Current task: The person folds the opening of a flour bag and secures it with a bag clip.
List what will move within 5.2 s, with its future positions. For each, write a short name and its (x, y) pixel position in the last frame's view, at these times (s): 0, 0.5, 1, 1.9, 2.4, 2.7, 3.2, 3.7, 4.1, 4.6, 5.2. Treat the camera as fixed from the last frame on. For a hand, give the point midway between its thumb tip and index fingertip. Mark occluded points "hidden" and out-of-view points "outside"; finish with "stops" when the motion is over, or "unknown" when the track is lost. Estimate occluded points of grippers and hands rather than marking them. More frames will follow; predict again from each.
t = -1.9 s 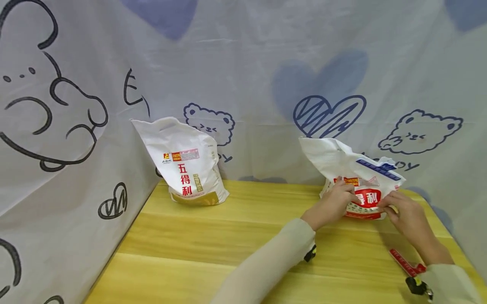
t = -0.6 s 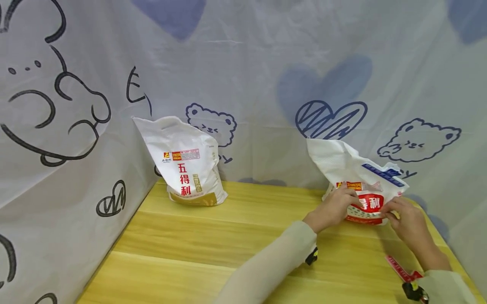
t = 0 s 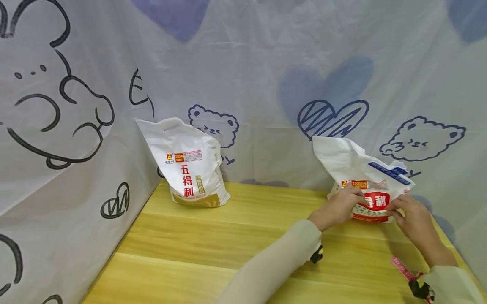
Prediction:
left hand: (352, 204) (343, 204) (326, 204) (268, 194) (239, 192) (227, 191) (208, 192) (186, 194) (176, 197) (179, 191) (186, 186)
right hand: (379, 210) (380, 205) (376, 202) (324, 202) (299, 197) (291, 194) (271, 196) (246, 196) (223, 196) (203, 194) (201, 190)

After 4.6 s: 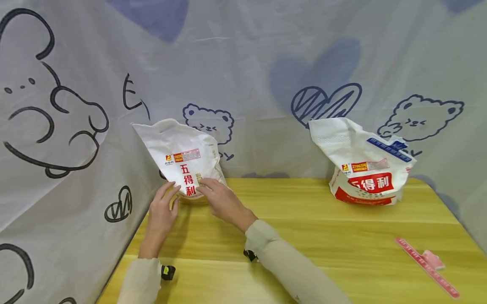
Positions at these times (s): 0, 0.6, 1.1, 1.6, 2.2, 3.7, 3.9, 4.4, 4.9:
white and gold flour bag: (186, 162) (186, 163) (186, 165) (186, 167) (187, 171) (204, 176) (209, 178) (223, 182) (245, 185)
left hand: (181, 190) (188, 185) (189, 187) (189, 188) (190, 191) (207, 197) (213, 198) (224, 204) (245, 209)
right hand: (204, 191) (202, 188) (202, 186) (202, 187) (203, 191) (223, 196) (229, 198) (243, 203) (264, 208)

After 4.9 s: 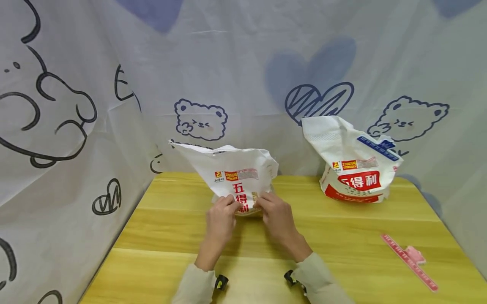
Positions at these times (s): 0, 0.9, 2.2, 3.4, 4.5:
white and gold flour bag: (237, 180) (273, 178) (281, 190) (281, 186) (284, 187)
left hand: (237, 204) (269, 202) (274, 215) (277, 211) (279, 166)
right hand: (255, 204) (287, 204) (298, 216) (302, 210) (328, 176)

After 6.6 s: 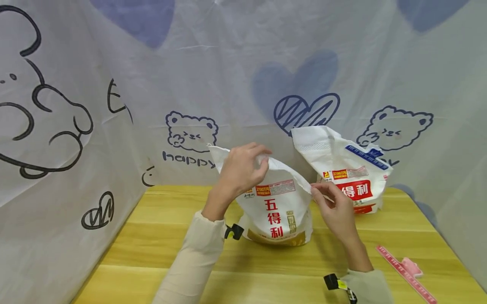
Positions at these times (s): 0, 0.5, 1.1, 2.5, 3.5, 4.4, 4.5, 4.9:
right hand: (307, 187) (303, 188) (306, 187) (311, 192) (339, 215) (358, 231) (361, 233) (369, 240)

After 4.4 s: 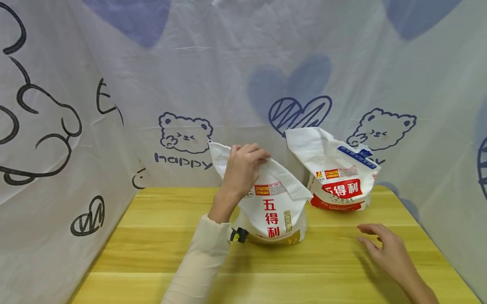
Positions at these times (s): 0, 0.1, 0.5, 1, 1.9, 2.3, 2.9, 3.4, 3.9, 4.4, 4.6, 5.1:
pink bag clip: (397, 259) (397, 259) (397, 259) (397, 259) (397, 259) (393, 259) (392, 260) (394, 263) (395, 263) (392, 249) (391, 244) (389, 231)
right hand: (350, 228) (352, 230) (360, 236) (368, 244) (382, 249) (384, 252) (384, 251) (386, 250) (385, 246) (384, 241) (383, 238) (382, 230)

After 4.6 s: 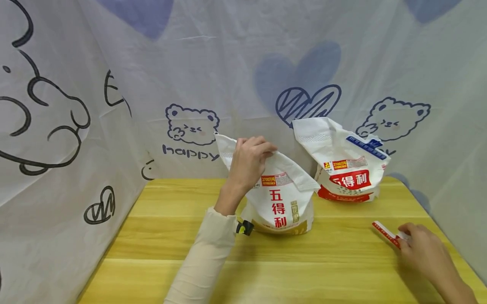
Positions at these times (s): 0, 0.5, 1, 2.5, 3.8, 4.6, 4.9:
pink bag clip: (399, 241) (399, 231) (398, 226) (390, 205) (365, 186) (352, 180) (347, 178)
right hand: (391, 230) (390, 222) (390, 218) (384, 196) (363, 182) (351, 172) (346, 170)

